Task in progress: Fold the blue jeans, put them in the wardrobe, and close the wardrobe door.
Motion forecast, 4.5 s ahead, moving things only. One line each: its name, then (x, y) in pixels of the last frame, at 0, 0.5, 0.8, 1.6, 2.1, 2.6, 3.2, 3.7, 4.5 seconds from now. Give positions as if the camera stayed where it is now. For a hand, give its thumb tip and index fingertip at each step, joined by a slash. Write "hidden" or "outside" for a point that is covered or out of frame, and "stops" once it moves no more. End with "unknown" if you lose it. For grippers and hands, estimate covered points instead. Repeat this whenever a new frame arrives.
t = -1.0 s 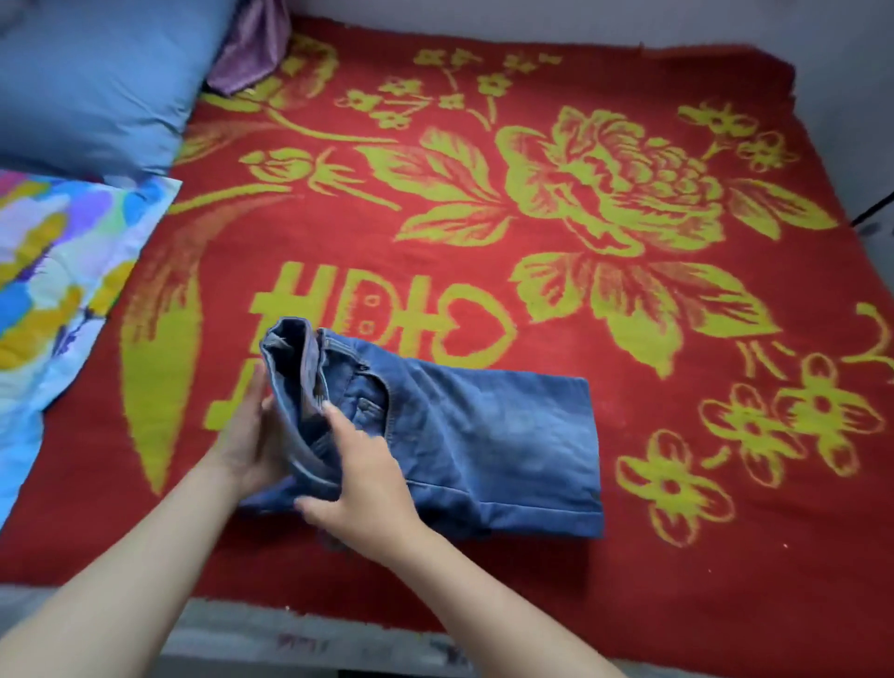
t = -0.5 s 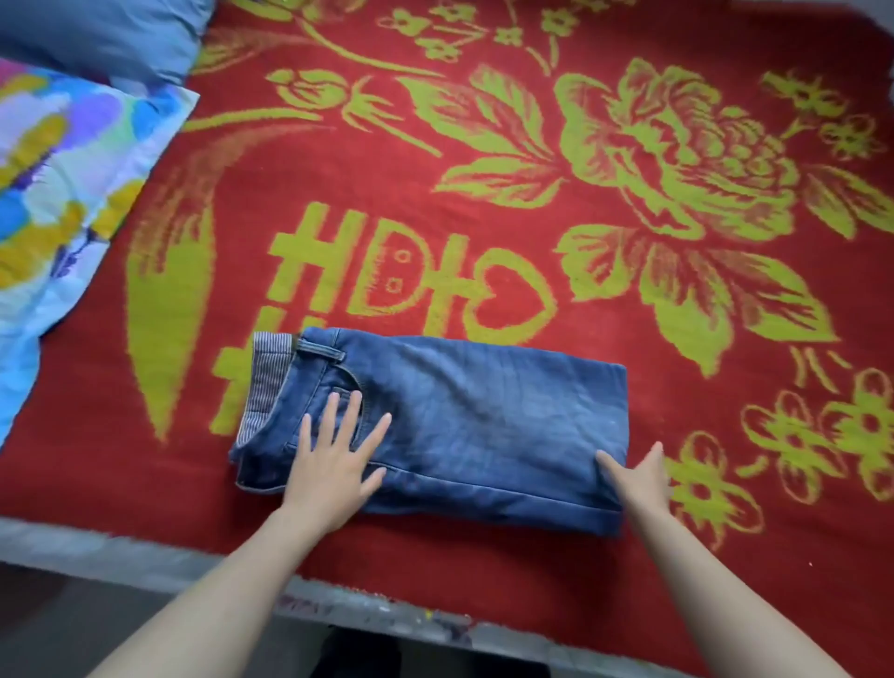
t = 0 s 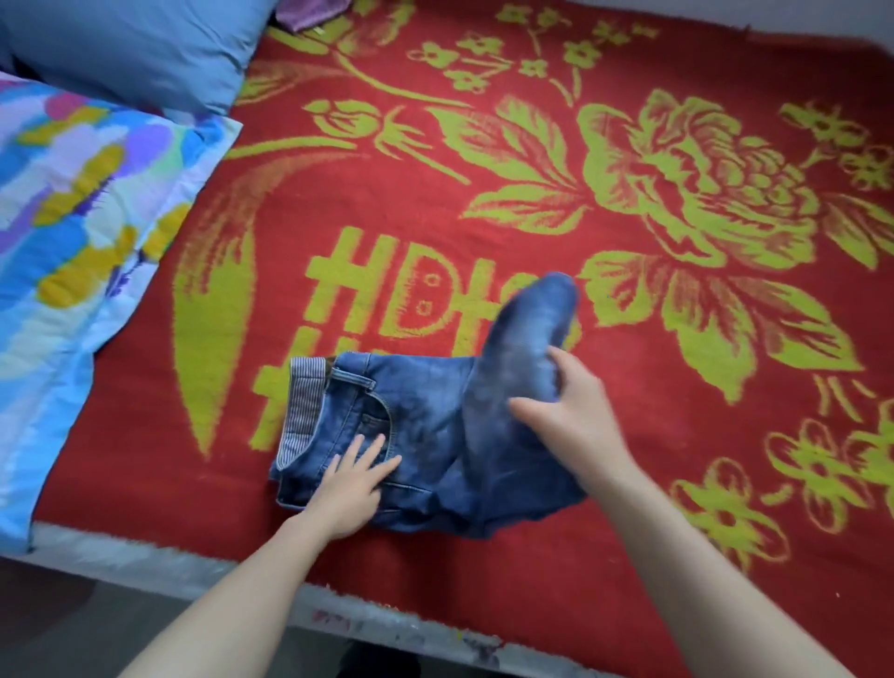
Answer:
blue jeans: (440, 433) (375, 421) (380, 431) (374, 410) (152, 429) hidden hidden hidden outside
left hand: (378, 478)/(398, 441) (293, 448)/(268, 402) (322, 568)/(345, 455) (336, 454)/(350, 420) (76, 522)/(120, 464) unknown
right hand: (512, 400)/(521, 356) (351, 497)/(338, 480) (448, 533)/(426, 478) (418, 442)/(398, 440) (234, 462)/(197, 462) unknown

